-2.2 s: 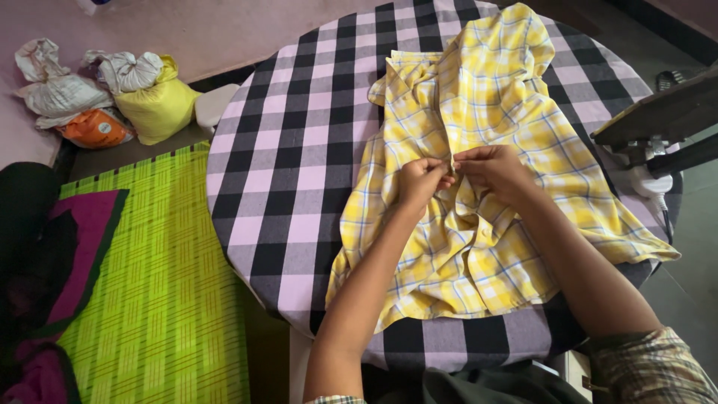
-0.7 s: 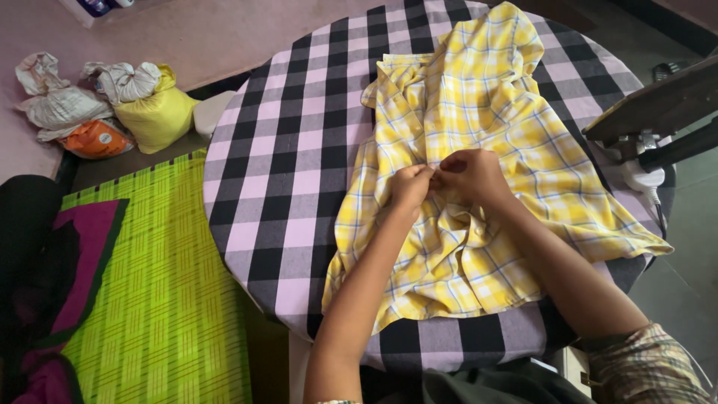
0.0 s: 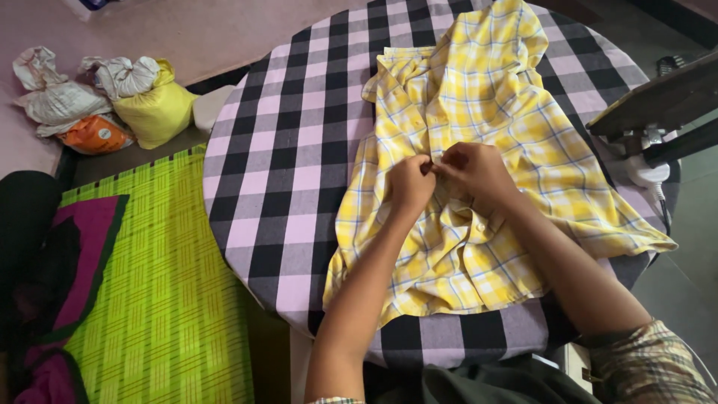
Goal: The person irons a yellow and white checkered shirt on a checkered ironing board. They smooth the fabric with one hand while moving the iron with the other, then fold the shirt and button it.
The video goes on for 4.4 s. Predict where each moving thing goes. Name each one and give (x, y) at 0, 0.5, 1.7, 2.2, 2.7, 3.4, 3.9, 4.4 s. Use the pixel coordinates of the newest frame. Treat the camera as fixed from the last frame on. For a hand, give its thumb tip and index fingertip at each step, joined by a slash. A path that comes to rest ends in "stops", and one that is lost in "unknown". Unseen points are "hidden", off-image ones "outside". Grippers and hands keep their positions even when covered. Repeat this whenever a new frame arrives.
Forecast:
left hand: (432, 169)/(429, 163) (442, 162)/(435, 159) (434, 153)/(437, 155) (432, 150)/(435, 152) (436, 148)/(439, 151) (434, 153)/(439, 154) (442, 157)/(446, 158) (444, 155)/(439, 154)
right hand: (441, 166)/(447, 158) (447, 166)/(452, 159) (445, 158)/(449, 149) (451, 156)/(444, 151) (444, 157)/(446, 153) (448, 153)/(446, 153) (447, 161)/(454, 152) (450, 159)/(457, 160)

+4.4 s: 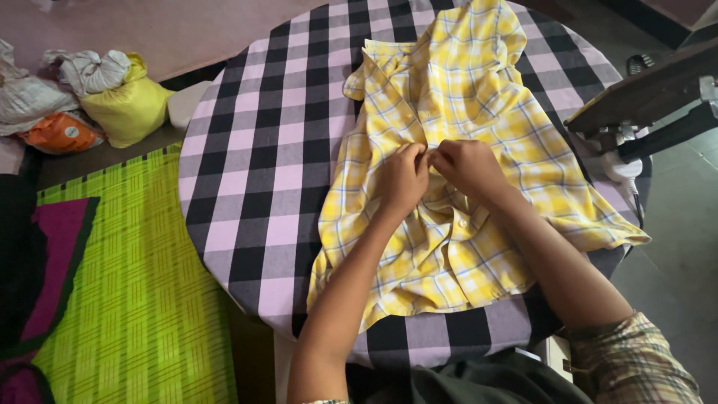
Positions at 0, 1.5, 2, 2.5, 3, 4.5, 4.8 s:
yellow and white checkered shirt: (452, 176) (468, 204) (467, 202) (463, 199) stops
left hand: (429, 153)/(424, 151) (336, 271)/(301, 234) (402, 202)/(405, 199) (408, 201)/(410, 195) (416, 183)/(419, 183) (420, 180)/(410, 164) (420, 186)/(406, 164)
right hand: (435, 156)/(442, 157) (559, 241)/(559, 218) (415, 198)/(434, 203) (423, 208)/(435, 206) (431, 180)/(428, 178) (418, 189)/(430, 177) (419, 191)/(431, 184)

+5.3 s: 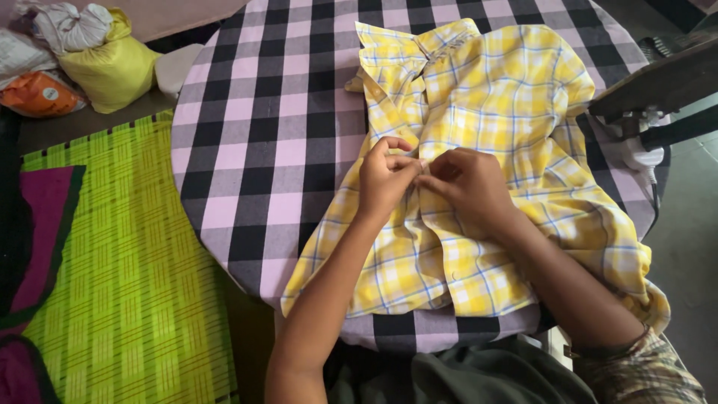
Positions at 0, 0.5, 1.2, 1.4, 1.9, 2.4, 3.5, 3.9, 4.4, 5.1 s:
left hand: (422, 162)/(412, 152) (432, 177)/(426, 162) (438, 169)/(433, 169) (436, 164)/(429, 163) (430, 173)/(425, 170) (427, 170)/(424, 166) (422, 163)/(423, 161) (429, 170)/(424, 174) (420, 171)/(424, 171) (424, 168)/(428, 166)
right hand: (420, 182)/(434, 171) (446, 164)/(443, 166) (444, 165)/(448, 164) (446, 163)/(448, 166) (454, 160)/(454, 164) (449, 163)/(448, 165) (433, 172)/(435, 170) (427, 183)/(432, 168) (426, 179)/(433, 169) (434, 174)/(436, 171)

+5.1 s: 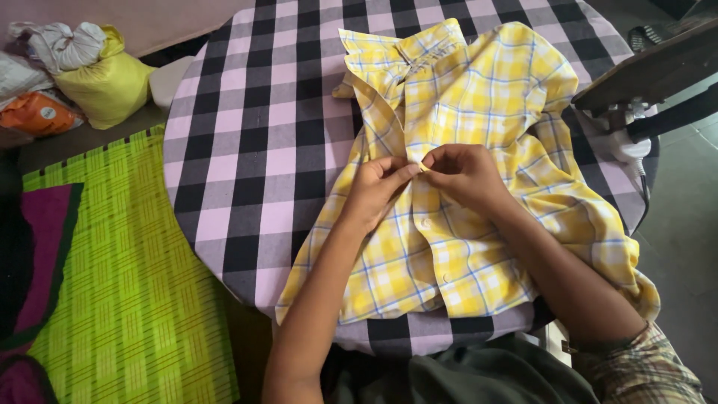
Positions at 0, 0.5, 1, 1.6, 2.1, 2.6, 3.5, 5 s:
left hand: (413, 167)/(418, 165) (414, 165)/(413, 163) (412, 161)/(417, 163) (414, 169)/(402, 164) (410, 170)/(413, 172) (407, 167)/(413, 157) (422, 175)/(410, 168) (412, 164)/(413, 165)

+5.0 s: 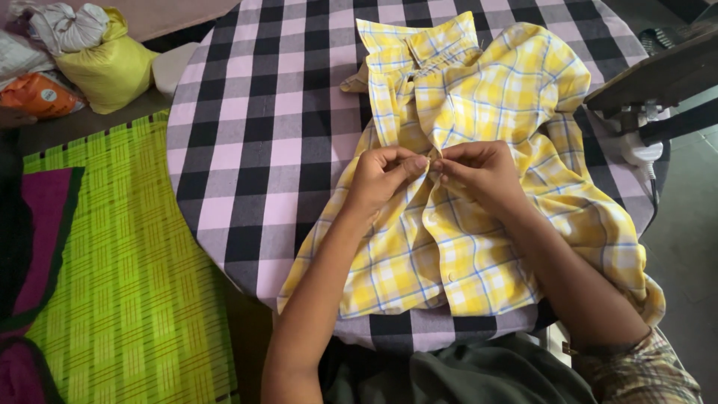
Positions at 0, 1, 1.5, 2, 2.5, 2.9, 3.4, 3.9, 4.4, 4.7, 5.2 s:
left hand: (421, 161)/(423, 162) (429, 163)/(420, 166) (422, 168)/(413, 163) (421, 170)/(414, 165) (418, 165)/(423, 171) (428, 173)/(418, 164) (430, 167)/(432, 164) (421, 152)/(416, 146) (411, 229)/(403, 192) (374, 195)/(345, 179) (412, 167)/(401, 163)
right hand: (443, 164)/(438, 161) (435, 172)/(441, 166) (426, 177)/(430, 168) (424, 176)/(428, 171) (431, 175)/(431, 165) (431, 182)/(437, 173) (448, 161)/(445, 162) (431, 180)/(433, 171) (431, 164)/(442, 133) (452, 192)/(471, 156) (456, 154)/(490, 156)

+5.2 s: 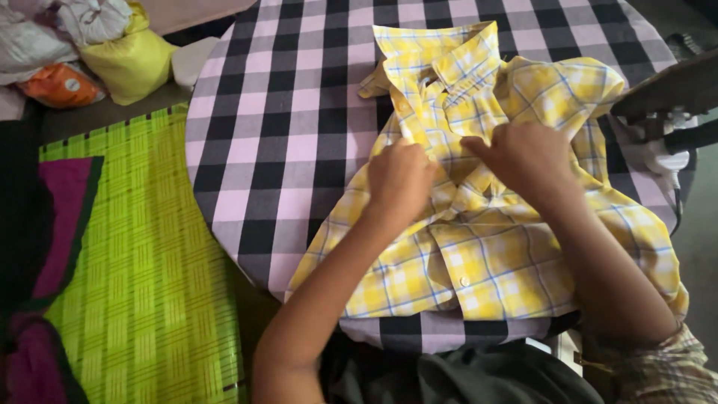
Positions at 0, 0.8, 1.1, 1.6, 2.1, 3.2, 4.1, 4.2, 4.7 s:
left hand: (427, 168)/(416, 164) (445, 152)/(445, 151) (442, 147)/(444, 144) (443, 148)/(446, 147) (439, 145)/(446, 148) (444, 156)/(439, 157) (446, 154)/(449, 159) (447, 154)/(446, 157) (449, 159)/(442, 154)
right hand: (471, 155)/(506, 158) (460, 155)/(467, 147) (458, 155)/(465, 146) (465, 151)/(458, 143) (446, 158)/(454, 152) (447, 162)/(456, 155) (462, 151)/(456, 151) (461, 149)/(456, 149) (452, 150)/(455, 151)

